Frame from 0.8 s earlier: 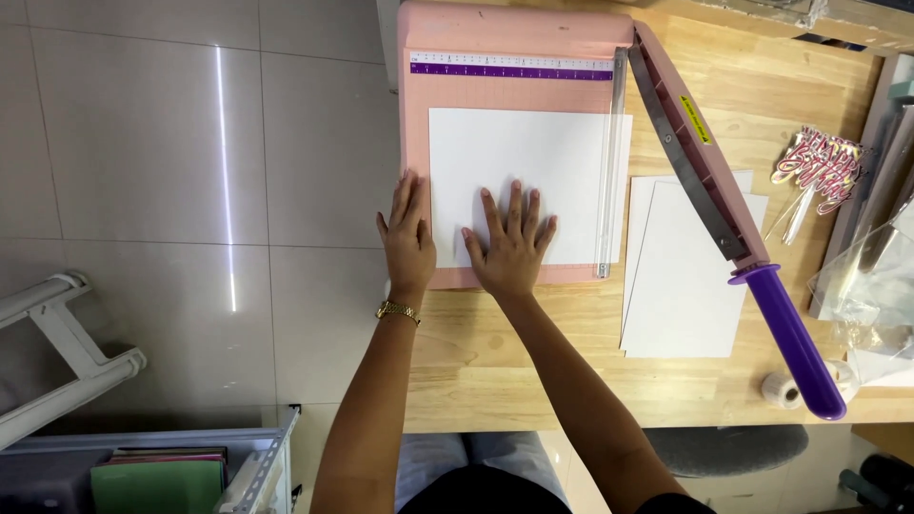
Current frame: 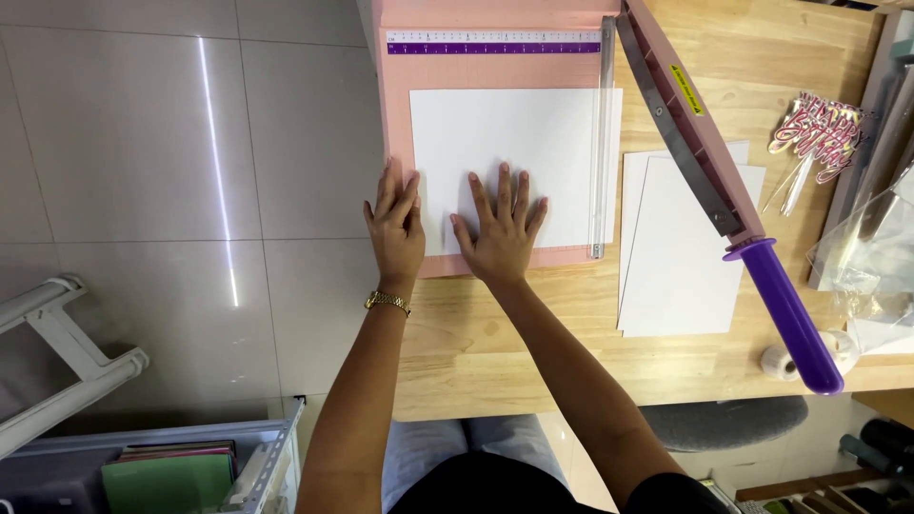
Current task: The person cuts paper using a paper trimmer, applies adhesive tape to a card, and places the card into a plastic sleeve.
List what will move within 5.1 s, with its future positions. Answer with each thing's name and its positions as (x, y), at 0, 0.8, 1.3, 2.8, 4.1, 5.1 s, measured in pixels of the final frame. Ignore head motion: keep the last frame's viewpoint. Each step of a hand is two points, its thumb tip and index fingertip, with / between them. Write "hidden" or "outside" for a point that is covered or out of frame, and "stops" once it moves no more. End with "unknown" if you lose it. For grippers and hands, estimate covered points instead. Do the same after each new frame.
pink paper trimmer blade arm with purple handle: (724, 197) (724, 197) (724, 197) (724, 197) (637, 178) (608, 181)
left hand: (417, 198)/(420, 173) (414, 199)/(419, 173) (412, 201)/(417, 173) (480, 156)/(468, 112) (489, 164)/(468, 113) (492, 169)/(468, 117)

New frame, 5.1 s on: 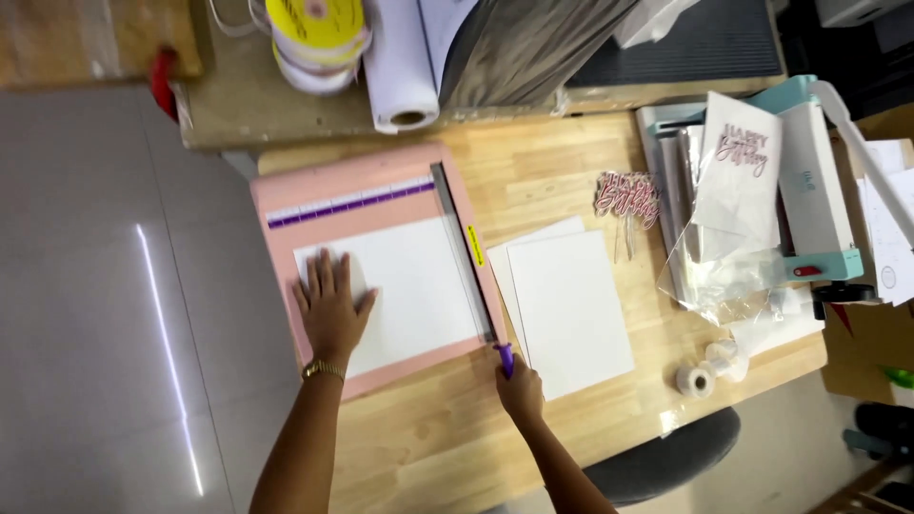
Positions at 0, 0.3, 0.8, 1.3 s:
white paper sheet: (388, 293) (348, 329) (305, 399) (571, 374)
left hand: (373, 290)/(343, 255) (323, 322)/(236, 305) (250, 458)/(238, 432) (553, 437)/(550, 435)
right hand: (498, 369)/(503, 374) (499, 366)/(503, 370) (513, 384)/(527, 364) (670, 464)/(667, 447)

